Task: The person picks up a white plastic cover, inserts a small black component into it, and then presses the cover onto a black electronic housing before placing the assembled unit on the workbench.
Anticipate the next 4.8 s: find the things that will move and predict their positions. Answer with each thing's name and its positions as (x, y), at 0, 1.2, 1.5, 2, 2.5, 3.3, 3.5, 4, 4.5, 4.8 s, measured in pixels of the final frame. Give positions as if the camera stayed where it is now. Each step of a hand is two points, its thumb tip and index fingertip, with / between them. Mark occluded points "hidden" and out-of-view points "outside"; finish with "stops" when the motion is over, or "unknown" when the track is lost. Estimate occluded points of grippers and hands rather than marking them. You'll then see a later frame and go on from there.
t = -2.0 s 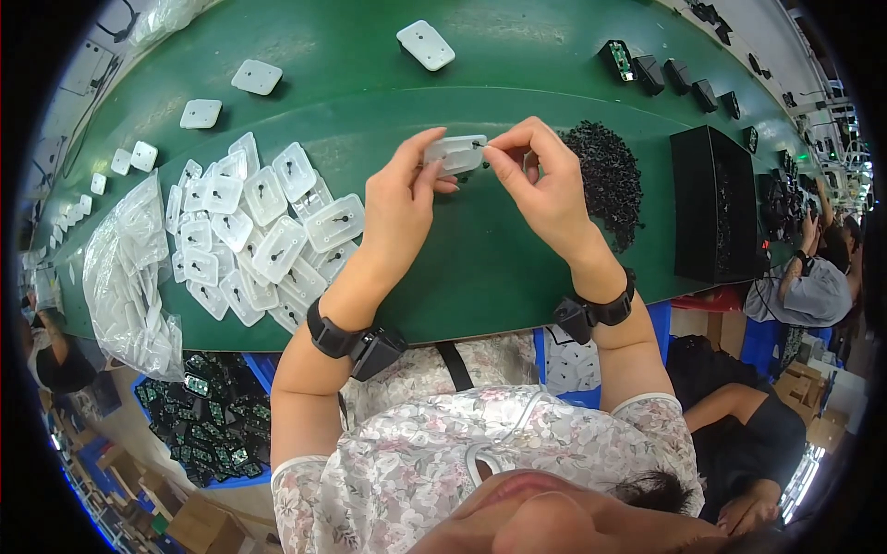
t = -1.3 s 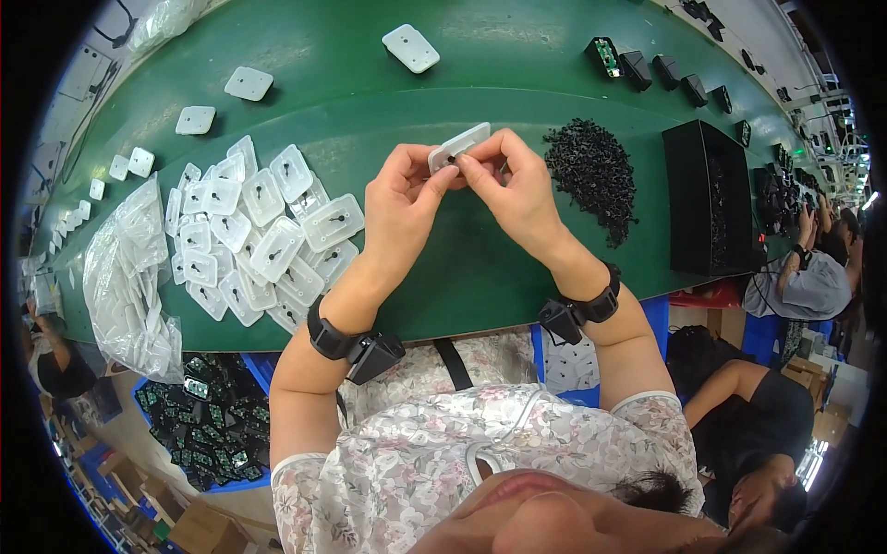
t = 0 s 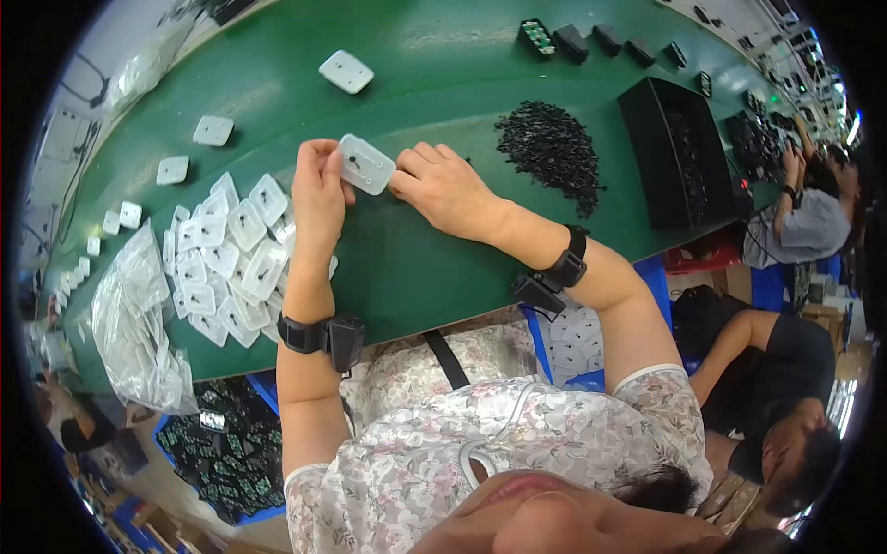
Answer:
translucent white plastic cover: (366, 163) (409, 197) (401, 214) hidden hidden (371, 132) (402, 69) (429, 43) (396, 55) (396, 55)
black electronic housing: (535, 37) (432, 133) (394, 200) (395, 200) (397, 172) (360, 111) (383, 88) (422, 53) (393, 68) (393, 68)
small black plastic pin: (355, 162) (415, 192) hidden hidden hidden hidden hidden hidden hidden hidden
left hand: (335, 151)/(337, 150) (390, 212)/(391, 164) (367, 211)/(381, 168) (376, 226)/(394, 181) (398, 177)/(385, 154) (397, 168)/(381, 156) (327, 190)/(309, 168) (207, 215)/(189, 216) (200, 220)/(182, 218) (260, 240)/(251, 231)
right hand: (412, 190)/(405, 179) (458, 139)/(447, 107) (436, 192)/(412, 163) (436, 203)/(408, 174) (418, 151)/(400, 135) (419, 98)/(411, 65) (434, 48)/(430, 34) (445, 27)/(447, 22) (565, 48)/(531, 23) (543, 65)/(537, 46)

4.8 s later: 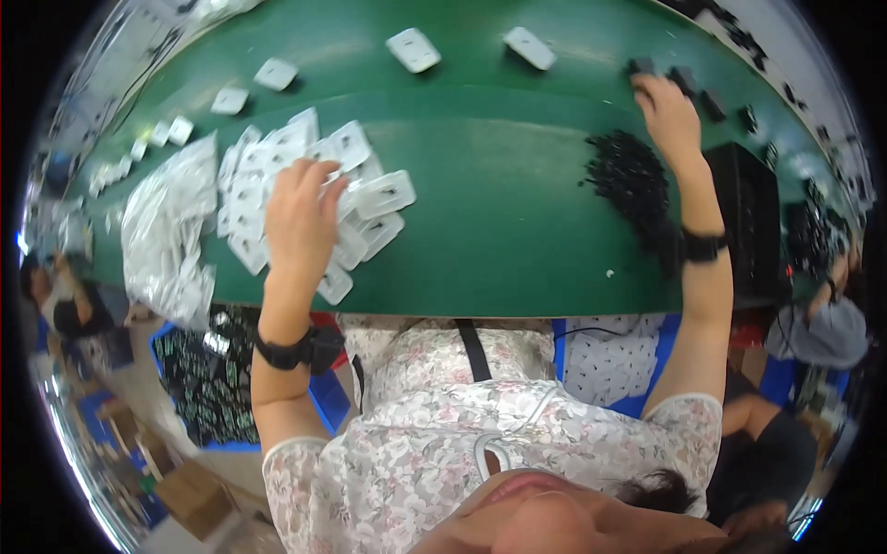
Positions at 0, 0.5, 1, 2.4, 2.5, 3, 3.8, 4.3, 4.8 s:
translucent white plastic cover: hidden hidden hidden (482, 202) (499, 197) (489, 151) (499, 150) (490, 149) (504, 156)
small black plastic pin: hidden hidden hidden (480, 155) (499, 141) (489, 161) (491, 157) stops
left hand: (332, 179)/(325, 167) (224, 229)/(219, 227) (204, 228)/(194, 232) (477, 160)/(465, 150) (501, 161)/(489, 151) (488, 172)/(490, 143) (485, 170)/(486, 159) (482, 163)/(479, 159) (478, 158)/(483, 156)
right hand: (642, 100)/(640, 81) (625, 144)/(634, 143) (636, 139)/(642, 141) (497, 155)/(500, 148) (510, 148)/(514, 142) (505, 162)/(509, 154) (507, 160)/(515, 160) (507, 152)/(526, 143) (505, 164)/(517, 154)

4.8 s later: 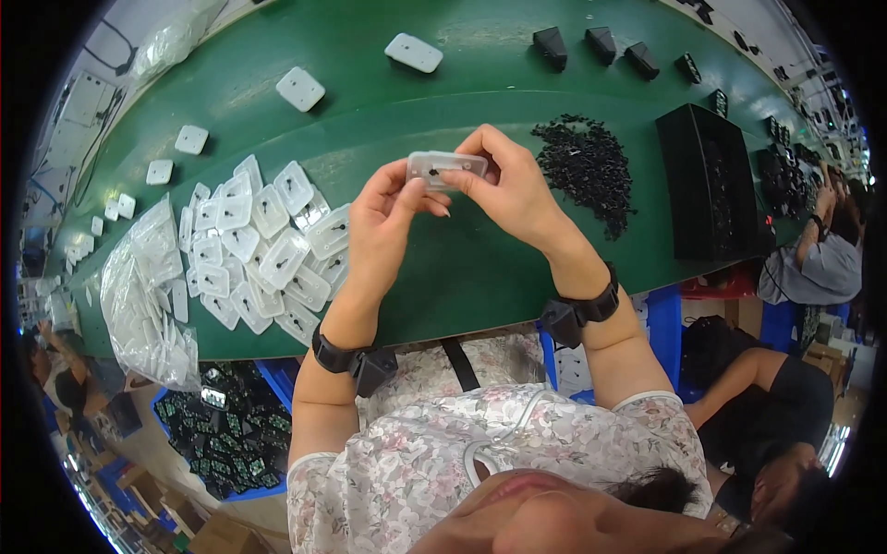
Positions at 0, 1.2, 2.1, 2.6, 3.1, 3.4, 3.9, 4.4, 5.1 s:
translucent white plastic cover: (445, 170) (441, 224) hidden hidden (437, 162) (437, 141) (462, 65) (480, 54) (446, 52)
black electronic housing: (549, 47) (460, 153) (421, 229) (424, 225) (441, 171) (451, 124) (461, 75) (470, 68) (439, 66)
left hand: (418, 178)/(424, 174) (429, 237)/(444, 197) (392, 249)/(414, 207) (413, 247)/(420, 203) (418, 161)/(426, 155) (418, 150)/(433, 145) (444, 239)/(435, 200) (189, 300)/(181, 292) (168, 301)/(162, 299)
right hand: (448, 179)/(458, 165) (466, 163)/(458, 122) (449, 231)/(434, 209) (450, 222)/(435, 205) (446, 140)/(440, 105) (439, 128)/(445, 96) (468, 54)/(466, 36) (495, 36)/(493, 33) (569, 70)/(569, 63)

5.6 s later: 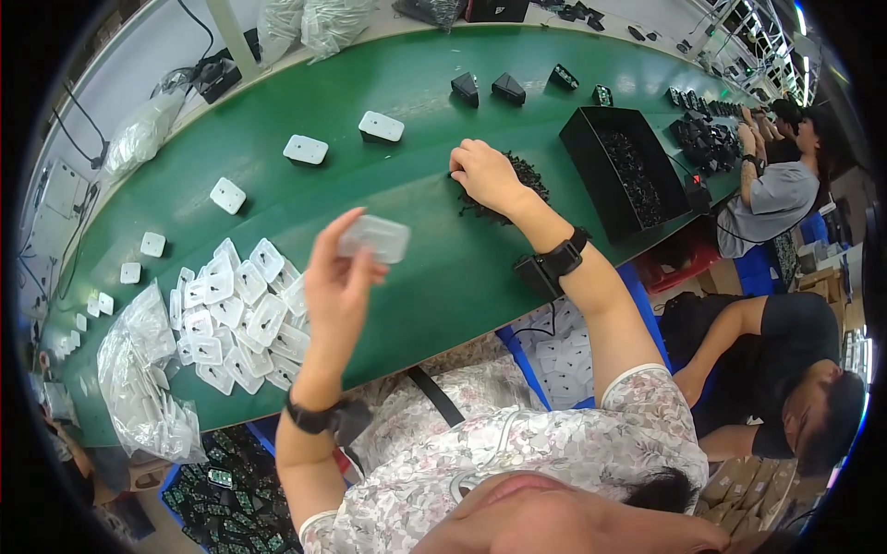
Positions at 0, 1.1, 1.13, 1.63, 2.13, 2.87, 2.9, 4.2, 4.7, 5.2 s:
translucent white plastic cover: (374, 240) (396, 216) (394, 216) (383, 198) (380, 199) (396, 211) (396, 209) (373, 250) stops
black electronic housing: (464, 89) (464, 89) (464, 89) (464, 89) (464, 89) (464, 89) (464, 89) (380, 188) (393, 207) (387, 206)
left hand: (361, 246)/(350, 209) (381, 222)/(384, 221) (380, 221)/(384, 221) (377, 219)/(378, 209) (384, 222)/(386, 216) (390, 223)/(395, 219) (388, 222)/(393, 217) (386, 214)/(372, 188) (394, 220)/(384, 204) (389, 217)/(382, 200)
right hand: (455, 173)/(460, 168) (394, 218)/(394, 211) (394, 220)/(394, 213) (408, 209)/(412, 203) (402, 217)/(409, 215) (402, 222)/(414, 208) (401, 221)/(414, 207) (383, 185)/(386, 178) (397, 195)/(390, 188) (402, 197)/(389, 182)

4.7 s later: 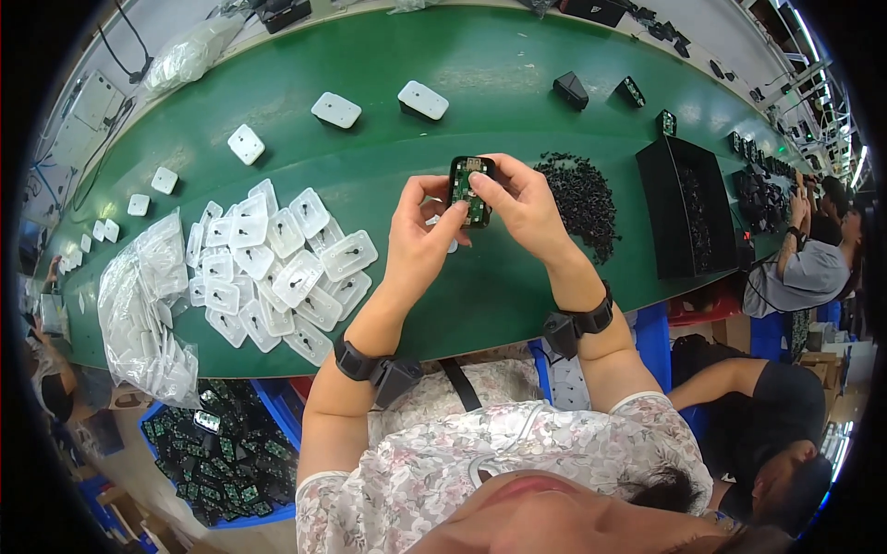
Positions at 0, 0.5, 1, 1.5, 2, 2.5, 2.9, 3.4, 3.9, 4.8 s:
translucent white plastic cover: (445, 235) (445, 235) (445, 235) (447, 233) (442, 219) (437, 204) (432, 191) (468, 99) (454, 92) (454, 92)
black electronic housing: (470, 191) (469, 189) (484, 143) (470, 214) (444, 223) (459, 208) (421, 179) (464, 110) (448, 106) (448, 106)
left hand: (463, 203)/(454, 182) (460, 199)/(455, 178) (452, 213)/(421, 192) (422, 229)/(425, 188) (408, 241)/(433, 204) (439, 232)/(433, 189) (440, 208)/(432, 196) (272, 209)/(270, 197) (159, 316)/(156, 314) (163, 301)/(165, 296)
right hand: (474, 178)/(465, 167) (484, 183)/(466, 161) (505, 148)/(484, 121) (483, 213)/(471, 181) (463, 223)/(444, 198) (462, 198)/(446, 170) (458, 170)/(460, 130) (471, 85)/(469, 79) (526, 73)/(523, 59) (555, 176)/(549, 161)

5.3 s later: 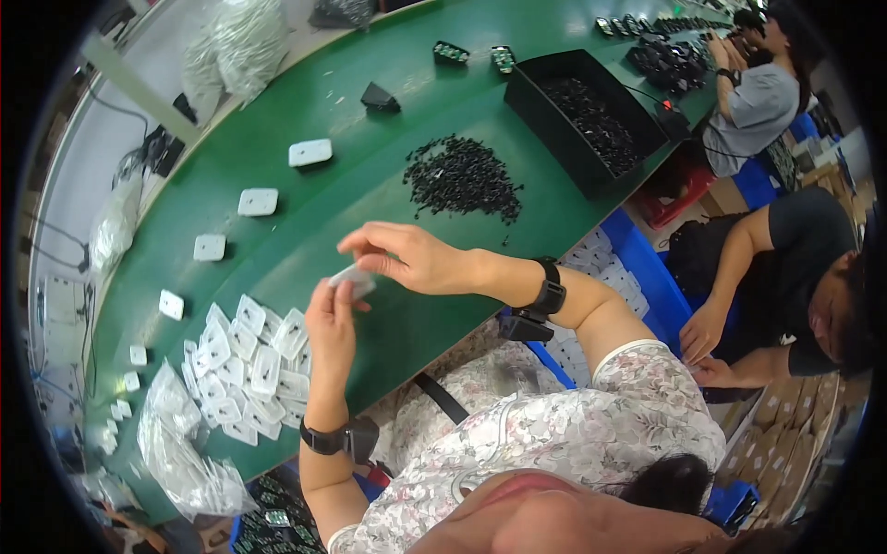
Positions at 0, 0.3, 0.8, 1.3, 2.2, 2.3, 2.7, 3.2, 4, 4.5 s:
translucent white plastic cover: (352, 281) (351, 268) (349, 264) (341, 260) (324, 251) (323, 250) (333, 249) (312, 262) (311, 270) (358, 272)
small black plastic pin: hidden hidden hidden hidden (328, 260) (329, 263) (335, 262) hidden hidden (355, 270)
left hand: (348, 283)/(352, 278) (342, 263)/(340, 256) (336, 261)/(333, 259) (323, 266)/(325, 259) (330, 269)/(317, 250) (332, 270)/(326, 257) (339, 271)/(337, 263) (313, 274)/(314, 266) (292, 272)/(286, 261) (374, 285)/(336, 252)
right hand: (362, 264)/(349, 246) (414, 202)/(407, 191) (428, 165)/(425, 159) (321, 258)/(324, 239) (341, 255)/(345, 248) (340, 257)/(345, 250) (342, 256)/(348, 249) (325, 268)/(334, 249) (308, 287)/(318, 251) (347, 121)/(340, 107)

